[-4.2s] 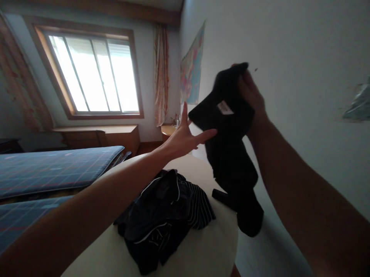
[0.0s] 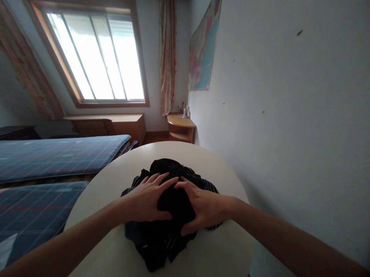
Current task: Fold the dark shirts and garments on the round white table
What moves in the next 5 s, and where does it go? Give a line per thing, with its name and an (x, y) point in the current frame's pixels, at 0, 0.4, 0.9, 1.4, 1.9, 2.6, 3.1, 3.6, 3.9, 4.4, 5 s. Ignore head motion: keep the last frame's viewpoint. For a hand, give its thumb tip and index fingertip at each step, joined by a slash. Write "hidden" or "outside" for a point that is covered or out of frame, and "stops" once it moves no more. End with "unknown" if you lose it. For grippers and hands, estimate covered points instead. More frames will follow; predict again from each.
black polo shirt with grey shoulder stripes: (172, 189) (168, 184) (140, 156) (131, 150) (128, 150) (128, 150) (128, 150) (128, 150) (129, 149) (130, 149) (153, 161)
dark grey garment with white piping: (147, 225) (130, 200) (118, 172) (121, 162) (127, 150) stops
black shirt with thin white stripes: (208, 191) (209, 193) (166, 151) (157, 144) (156, 140) stops
plain dark navy garment: (161, 252) (161, 245) (150, 180) (137, 170) (135, 172) (135, 172) (135, 172) (135, 172) hidden hidden hidden
left hand: (168, 218)/(177, 177) (168, 223)/(179, 184) (149, 169)/(146, 151) (141, 149)/(135, 144) (174, 172)/(173, 163) (170, 172)/(171, 164) (170, 172)/(171, 165) (161, 160)/(161, 152) (142, 155)/(137, 144) (141, 149)/(141, 148) (171, 162)/(171, 160)
right hand: (184, 243)/(171, 189) (180, 236)/(179, 192) (170, 176)/(170, 164) (179, 170)/(180, 164) (179, 171)/(180, 165) (176, 170)/(177, 163) (176, 170)/(176, 163) unknown

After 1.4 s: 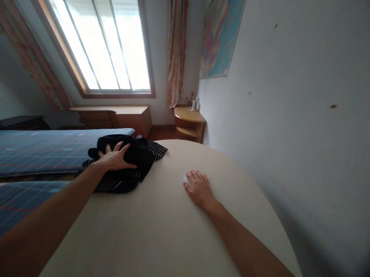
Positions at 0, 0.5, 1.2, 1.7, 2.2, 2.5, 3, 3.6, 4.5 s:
black polo shirt with grey shoulder stripes: (123, 154) (119, 154) (119, 154) (119, 154) (119, 154) (120, 154) (121, 153) (150, 173) (169, 194)
dark grey garment with white piping: (101, 178) (107, 166) stops
left hand: (136, 155)/(130, 146) (177, 186)/(177, 173) (173, 184)/(175, 173) (173, 184)/(174, 173) (162, 170)/(162, 158) (136, 161)/(131, 147) (134, 154)/(136, 153) (174, 176)/(175, 173) (170, 169)/(173, 173)

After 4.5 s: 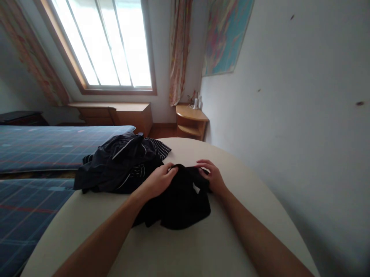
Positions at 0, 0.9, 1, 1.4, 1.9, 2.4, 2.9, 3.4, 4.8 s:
black polo shirt with grey shoulder stripes: (176, 196) (169, 202) (170, 202) (172, 203) (173, 198) (173, 201) (176, 188) (179, 187) (185, 172)
left hand: (178, 169)/(180, 173) (160, 158)/(158, 157) (162, 159)/(160, 158) (174, 181)/(168, 163) (161, 161)/(165, 155) (166, 188)/(163, 178) (160, 165)/(158, 163) (162, 188)/(169, 175) (166, 193)/(168, 195)
right hand: (199, 169)/(194, 168) (185, 187)/(184, 181) (186, 180)/(187, 180) (203, 158)/(206, 153) (201, 170)/(200, 169) (202, 180)/(203, 171) (218, 160)/(216, 158) (203, 191)/(196, 192) (223, 173)/(217, 171)

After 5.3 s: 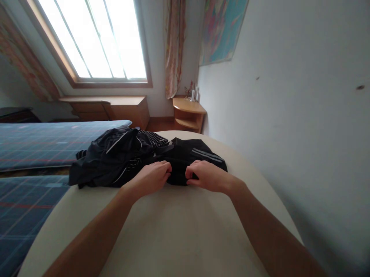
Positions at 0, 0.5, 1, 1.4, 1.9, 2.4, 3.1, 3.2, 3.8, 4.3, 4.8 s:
black polo shirt with grey shoulder stripes: (184, 160) (183, 159) (189, 158) (184, 159) (184, 155) (184, 162) (184, 163) (183, 164) (181, 191) (178, 207) (177, 195)
left hand: (168, 173)/(169, 176) (164, 180)/(166, 174) (158, 170)/(161, 165) (157, 167)/(163, 165) (156, 163)/(162, 163) (171, 162)/(170, 159) (179, 169)/(180, 167) (173, 167)/(177, 166) (164, 221)/(164, 220) (168, 237)/(176, 203) (174, 240)/(188, 224)
right hand: (189, 183)/(188, 179) (195, 158)/(193, 160) (211, 147)/(209, 147) (202, 160)/(196, 160) (183, 168)/(184, 168) (197, 151)/(195, 150) (182, 165)/(182, 163) (183, 172)/(182, 165) (202, 210)/(211, 212) (210, 200)/(208, 195) (214, 195)/(215, 198)

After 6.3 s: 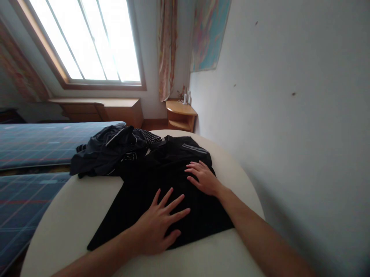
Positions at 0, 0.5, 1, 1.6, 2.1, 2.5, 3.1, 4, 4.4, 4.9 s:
black polo shirt with grey shoulder stripes: (169, 191) (175, 204) (176, 206) (176, 191) (176, 188) stops
left hand: (174, 233)/(191, 211) (172, 244)/(189, 223) (165, 250)/(176, 215) (177, 171)/(171, 158) (177, 165)/(174, 156) (179, 169)/(180, 158) (180, 170)/(181, 160) (180, 171)/(181, 159) (179, 168)/(178, 158) (163, 153)/(158, 158)
right hand: (189, 178)/(185, 172) (197, 208)/(193, 183) (199, 229)/(196, 195) (176, 155)/(179, 150) (189, 150)/(191, 143) (199, 143)/(199, 144) (201, 137)/(197, 139) (188, 153)/(190, 145) (191, 150)/(196, 143) (189, 151)/(192, 145)

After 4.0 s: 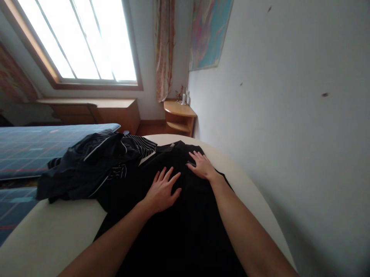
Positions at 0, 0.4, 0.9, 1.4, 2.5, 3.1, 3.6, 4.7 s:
left hand: (179, 189)/(180, 173) (177, 186)/(176, 172) (157, 166)/(152, 171) (164, 177)/(156, 166) (163, 171)/(161, 161) (162, 169)/(159, 160) (163, 170)/(162, 160) (136, 171)/(132, 168)
right hand: (188, 164)/(190, 153) (191, 160)/(197, 151) (189, 162)/(193, 154) (198, 170)/(201, 161) (192, 157)/(204, 155) (194, 157)/(197, 148) (181, 161)/(181, 154) (184, 162)/(184, 156)

